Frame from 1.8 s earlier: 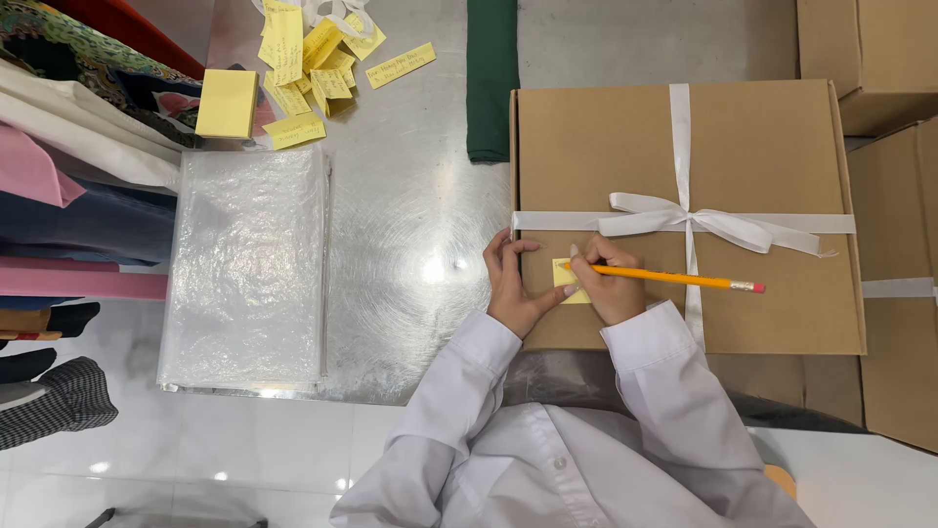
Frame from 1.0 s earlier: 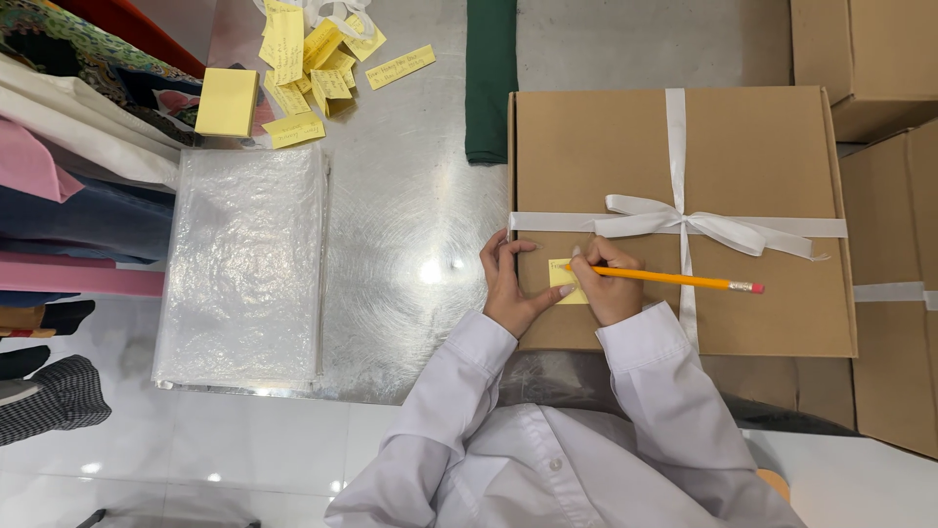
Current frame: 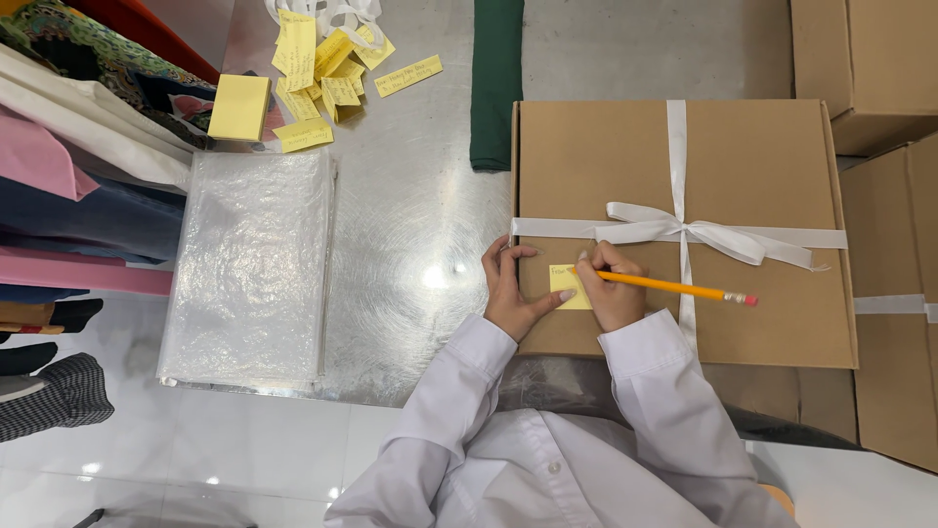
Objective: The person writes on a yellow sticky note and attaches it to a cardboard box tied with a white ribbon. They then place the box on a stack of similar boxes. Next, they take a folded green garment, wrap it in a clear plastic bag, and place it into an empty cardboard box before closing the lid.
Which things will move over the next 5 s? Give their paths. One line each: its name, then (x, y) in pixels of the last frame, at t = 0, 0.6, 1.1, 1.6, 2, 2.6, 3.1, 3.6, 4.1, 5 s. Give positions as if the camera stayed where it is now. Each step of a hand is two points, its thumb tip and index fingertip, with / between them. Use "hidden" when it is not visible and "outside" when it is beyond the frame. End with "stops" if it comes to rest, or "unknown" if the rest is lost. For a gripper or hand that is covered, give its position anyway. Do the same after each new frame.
orange pencil: (673, 287) (688, 286) (682, 288) (683, 286) (703, 284) (697, 287) (702, 287) (706, 285) (680, 308) (664, 291)
right hand: (588, 259)/(598, 279) (593, 259)/(605, 278) (593, 262)/(607, 280) (598, 262)/(609, 279) (611, 257)/(622, 275) (609, 256)/(617, 277) (617, 257)/(626, 277) (622, 262)/(631, 280) (574, 263)/(590, 266) (580, 265)/(592, 285)

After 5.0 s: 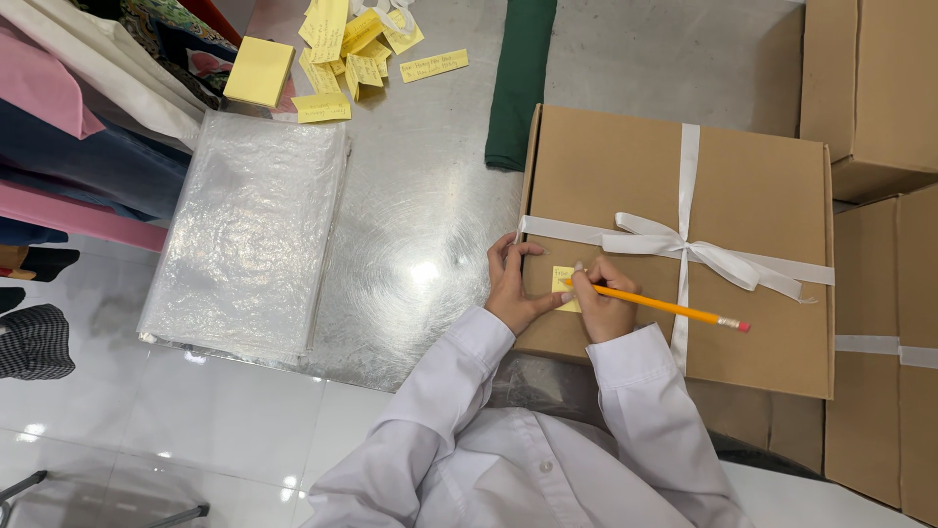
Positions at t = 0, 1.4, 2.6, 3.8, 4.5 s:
orange pencil: (660, 305) (678, 306) (696, 306) (702, 311) (707, 310)
right hand: (581, 271)/(591, 292) (590, 270)/(604, 294) (607, 270)/(621, 295) (614, 279)/(627, 300) (625, 275)/(633, 296)

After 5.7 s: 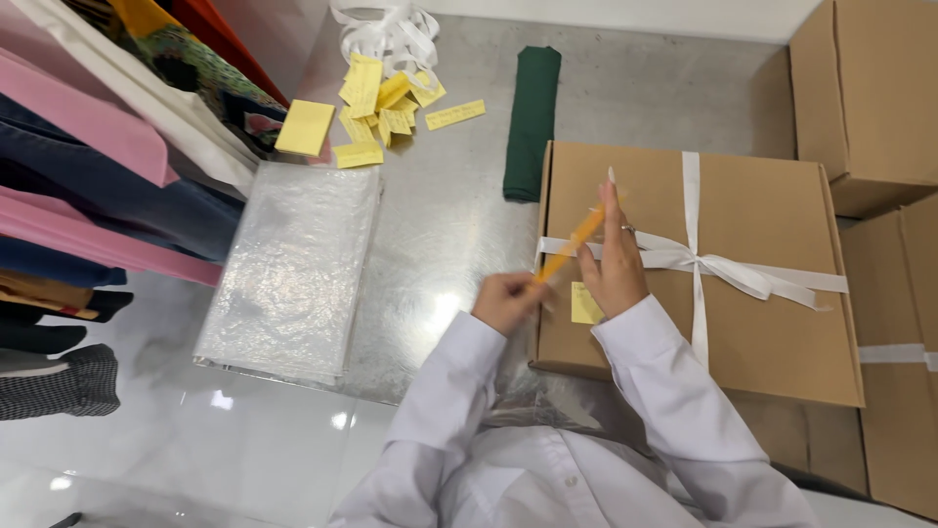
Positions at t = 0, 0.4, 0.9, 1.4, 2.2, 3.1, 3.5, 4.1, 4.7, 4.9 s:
orange pencil: (572, 245) (438, 159) (417, 152) stops
yellow sticky note with handwriting: (585, 304) (585, 304) (585, 304) (598, 302) (596, 304) (603, 284) (602, 294) stops
left hand: (554, 285)/(549, 294) (414, 173)/(409, 169) (469, 181)/(456, 158) (601, 337)/(588, 274) (598, 328)/(601, 281) (626, 336)/(593, 241) (611, 328)/(599, 259) (581, 294)/(591, 285) stops
right hand: (581, 245)/(608, 185) (607, 264)/(630, 218) (633, 295)/(634, 280) (616, 305)/(627, 286) (622, 301)/(629, 293) (633, 278)/(629, 288) (622, 277)/(615, 281) (607, 294)/(602, 292) (605, 283)/(602, 282) (608, 283)/(604, 281)

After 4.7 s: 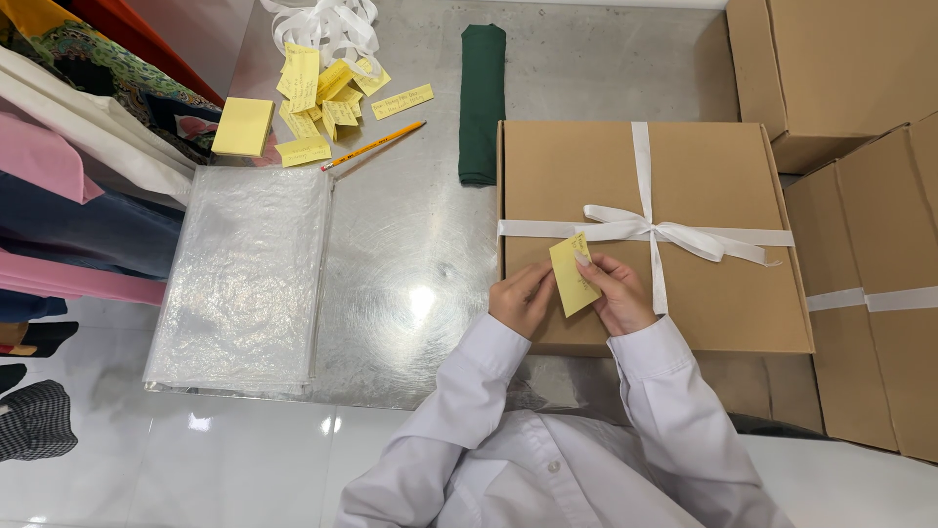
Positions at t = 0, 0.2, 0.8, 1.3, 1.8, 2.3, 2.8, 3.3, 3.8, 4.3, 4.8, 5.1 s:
yellow sticky note with handwriting: (575, 274) (575, 274) (567, 250) (566, 249) (571, 270) (574, 276) (572, 272) (552, 255) (545, 252) (577, 251) (618, 267) (701, 264)
blank yellow sticky note: hidden hidden hidden hidden hidden hidden (530, 257) (420, 235) (382, 182) stops
left hand: (553, 272)/(562, 266) (551, 270)/(560, 264) (551, 266)/(559, 260) (563, 266)/(567, 263) (561, 262)/(563, 267) (556, 258)/(556, 263) (516, 246)/(518, 242) (401, 231)/(400, 232) (366, 200)/(363, 201) (555, 231)/(555, 233) (597, 261)/(589, 234) (632, 251)/(637, 234)
right hand: (579, 260)/(576, 259) (581, 260)/(577, 259) (565, 282)/(576, 250) (578, 268)/(578, 253) (584, 273)/(573, 261) (581, 268)/(579, 265) (587, 263)/(581, 258) (574, 243)/(571, 236) (567, 240)/(560, 235) (566, 267)/(559, 263) (622, 271)/(636, 250) (705, 266)/(719, 253)

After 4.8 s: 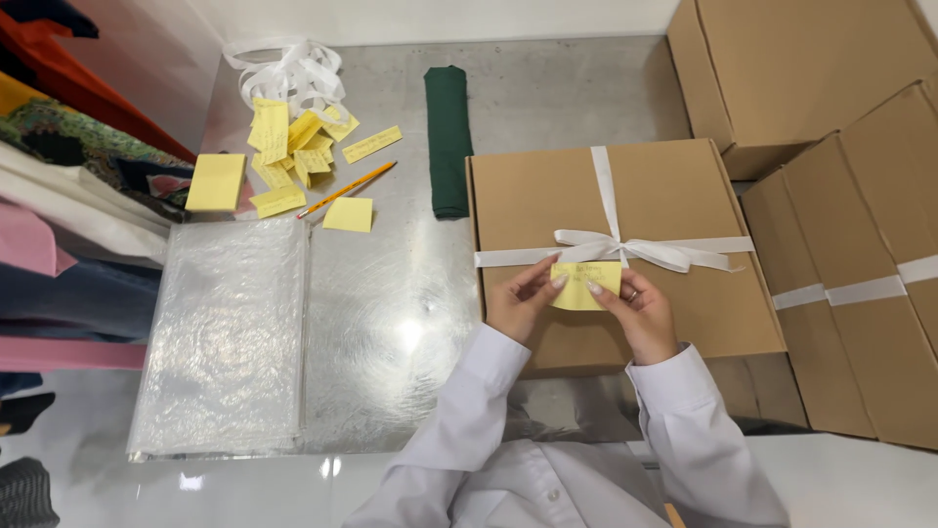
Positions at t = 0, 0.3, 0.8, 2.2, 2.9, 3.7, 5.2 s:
yellow sticky note with handwriting: (586, 285) (664, 273) (695, 270) (663, 241) (657, 239) (657, 235) (734, 219)
blank yellow sticky note: (349, 214) (349, 214) (349, 214) (382, 204) (377, 202) (381, 196) (343, 232)
left hand: (565, 281)/(556, 255) (598, 268)/(600, 252) (443, 222)/(432, 211) (383, 205)/(350, 210) (364, 207)/(354, 203) (369, 212)/(366, 215) (669, 245)/(644, 230)
right hand: (590, 288)/(602, 267) (668, 276)/(680, 261) (701, 269)/(707, 263) (666, 237)/(672, 234) (661, 235)/(667, 231) (661, 231)/(666, 227) (734, 222)/(757, 218)

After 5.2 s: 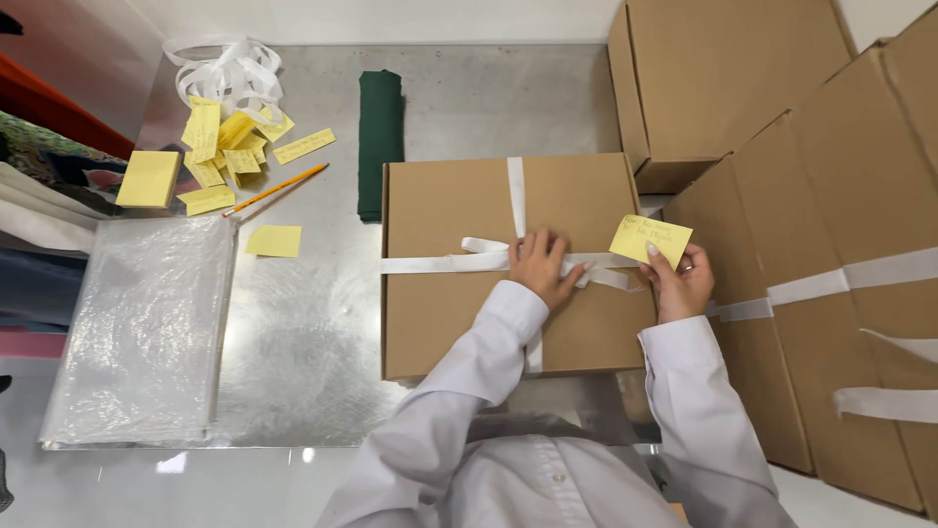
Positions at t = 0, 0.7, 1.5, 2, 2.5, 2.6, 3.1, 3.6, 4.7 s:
yellow sticky note with handwriting: (651, 242) (617, 224) (607, 233) (604, 241) (600, 245) (600, 246) (603, 247) (603, 248) (615, 245)
left hand: (587, 266)/(565, 250) (587, 265)/(570, 250) (579, 257)/(567, 249) (582, 235)/(569, 229) (576, 235)/(570, 232) (576, 235)/(569, 232) (585, 239)/(570, 234) (597, 253)/(572, 234) (584, 260)/(572, 239)
right hand: (650, 245)/(673, 242) (619, 224)/(627, 224) (635, 240)/(638, 235) (636, 250)/(639, 242) (627, 237)/(631, 229) (627, 237)/(631, 230) (627, 236)/(632, 229) (627, 237)/(632, 231) (601, 272)/(589, 254)

